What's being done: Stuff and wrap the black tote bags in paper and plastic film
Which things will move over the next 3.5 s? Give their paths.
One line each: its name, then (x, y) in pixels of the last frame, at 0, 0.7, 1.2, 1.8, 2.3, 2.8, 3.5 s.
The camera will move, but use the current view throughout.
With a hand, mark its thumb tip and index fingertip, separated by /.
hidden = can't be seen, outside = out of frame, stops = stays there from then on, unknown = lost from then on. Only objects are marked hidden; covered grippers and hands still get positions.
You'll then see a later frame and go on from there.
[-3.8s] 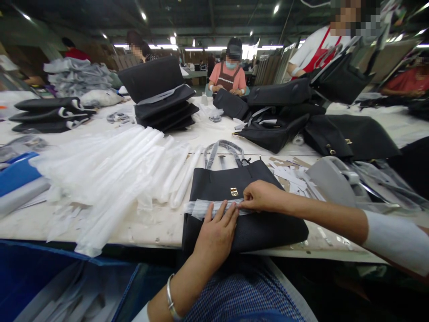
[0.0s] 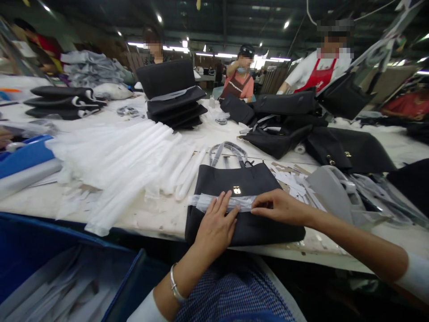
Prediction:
black tote bag with gold clasp: (241, 204) (241, 204) (241, 204) (241, 204) (243, 201) (241, 190) (244, 197)
clear plastic film band: (238, 204) (238, 204) (238, 204) (238, 204) (237, 203) (242, 202) (249, 202)
left hand: (235, 220)/(241, 206) (238, 220)/(243, 203) (238, 220)/(243, 204) (238, 222)/(243, 203) (230, 184)/(234, 182) (242, 162)/(242, 164) (259, 148)/(258, 151)
right hand: (252, 211)/(252, 214) (244, 205)/(254, 207) (275, 197)/(269, 190) (256, 212)/(250, 193) (255, 201)/(248, 185) (253, 161)/(250, 160) (260, 156)/(255, 155)

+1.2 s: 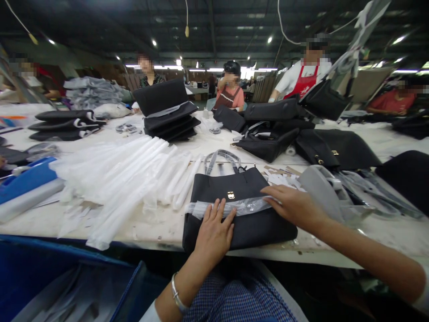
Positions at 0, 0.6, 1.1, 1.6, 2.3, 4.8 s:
black tote bag with gold clasp: (237, 208) (237, 208) (237, 206) (236, 196) (238, 202) (241, 196)
clear plastic film band: (233, 207) (233, 207) (231, 209) (235, 207) (242, 204) (242, 204)
left hand: (233, 224)/(237, 209) (233, 226)/(237, 208) (223, 190)/(226, 188) (236, 168)/(236, 170) (248, 154)/(249, 157) (255, 155)/(253, 155)
right hand: (265, 199)/(260, 193) (249, 216)/(242, 197) (247, 205)/(241, 190) (245, 167)/(243, 166) (251, 162)/(247, 161) (264, 160)/(256, 156)

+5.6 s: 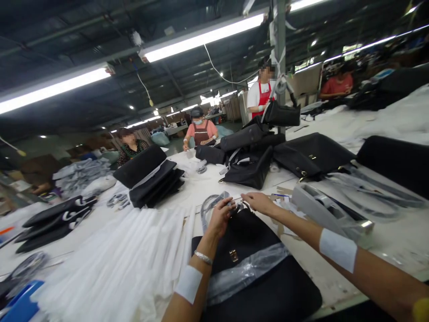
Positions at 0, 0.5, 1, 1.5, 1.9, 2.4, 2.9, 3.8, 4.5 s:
black tote bag with gold clasp: (248, 267) (246, 255) (240, 253) (240, 248) (241, 263) (243, 271) (245, 276) (249, 271) (249, 274)
small white wrapping paper: (237, 200) (235, 190) (215, 217) (215, 219) (215, 221) (216, 223) (220, 223) (225, 241) (225, 241)
left hand: (234, 206)/(232, 198) (234, 207)/(231, 196) (226, 233)/(226, 226) (223, 234)/(221, 229) (219, 231)/(220, 227) (214, 219)/(215, 207) (217, 211)/(219, 210) (234, 254)/(237, 258) (238, 269)/(242, 261)
right hand: (241, 194)/(243, 203) (234, 193)/(233, 188) (218, 216)/(214, 214) (219, 227)/(227, 229) (219, 227)/(219, 228) (222, 228)/(222, 230) (225, 226)/(225, 230) (249, 275)/(242, 268) (250, 276)/(245, 277)

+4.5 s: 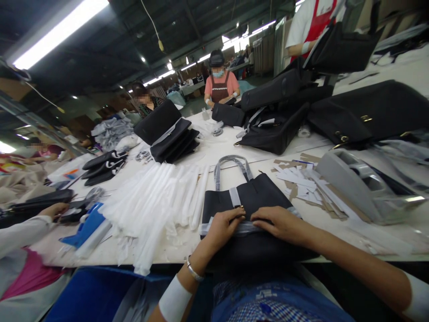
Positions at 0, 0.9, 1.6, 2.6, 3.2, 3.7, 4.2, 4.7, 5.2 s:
clear plastic film band: (249, 225) (248, 231) (241, 230) (242, 231) (240, 223) (239, 226) (238, 224) (242, 222) (247, 222)
left hand: (244, 217)/(248, 212) (246, 220)/(250, 217) (240, 211)/(243, 211) (222, 229)/(228, 227) (204, 221)/(203, 220) (206, 226)/(204, 227) (215, 217)/(220, 217) (218, 227)/(220, 214) (239, 237)/(241, 219)
right hand: (254, 223)/(250, 224) (260, 231)/(250, 228) (255, 222)/(243, 210) (254, 223)/(243, 214) (255, 218)/(243, 204) (253, 230)/(240, 216) (247, 220)/(240, 215) (255, 210)/(248, 204) (256, 236)/(245, 216)

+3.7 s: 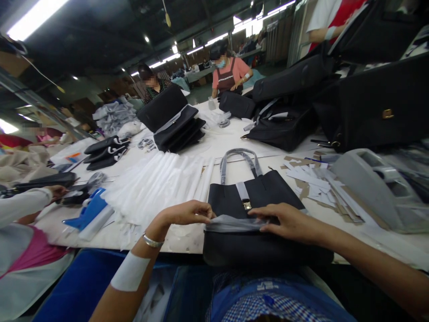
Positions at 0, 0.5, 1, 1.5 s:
left hand: (212, 221)/(209, 222) (221, 212)/(226, 212) (223, 221)/(226, 209) (245, 234)/(248, 216)
right hand: (262, 229)/(248, 214) (256, 219)/(248, 212) (263, 208)/(256, 201) (262, 234)/(252, 213)

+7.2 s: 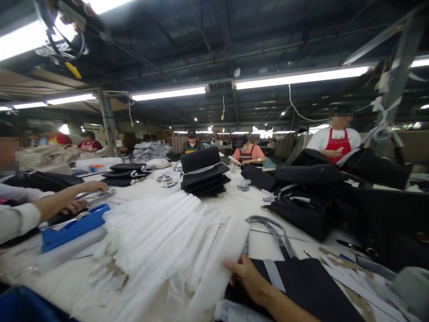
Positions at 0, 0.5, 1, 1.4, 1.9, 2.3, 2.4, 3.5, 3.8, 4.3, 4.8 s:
black tote bag with gold clasp: (295, 297) (295, 297) (295, 297) (295, 297) (295, 297) (295, 297) (295, 297) (295, 297) outside (347, 309) (342, 306)
white foam sheet: (221, 264) (229, 260) (257, 229) (280, 230) (270, 226) (263, 226) (260, 226) (362, 209) (408, 273) (408, 272) (342, 271)
white foam sheet: hidden hidden hidden (228, 203) (215, 234) hidden hidden hidden hidden hidden hidden
right hand: (224, 261)/(223, 268) (230, 255)/(228, 265) (259, 231)/(258, 234) (269, 226)/(266, 230) (265, 228)/(264, 229) (262, 227)/(259, 231) (261, 227)/(257, 230) (355, 225)/(351, 216) (396, 278)/(391, 276) (379, 269)/(369, 267) (368, 317)/outside

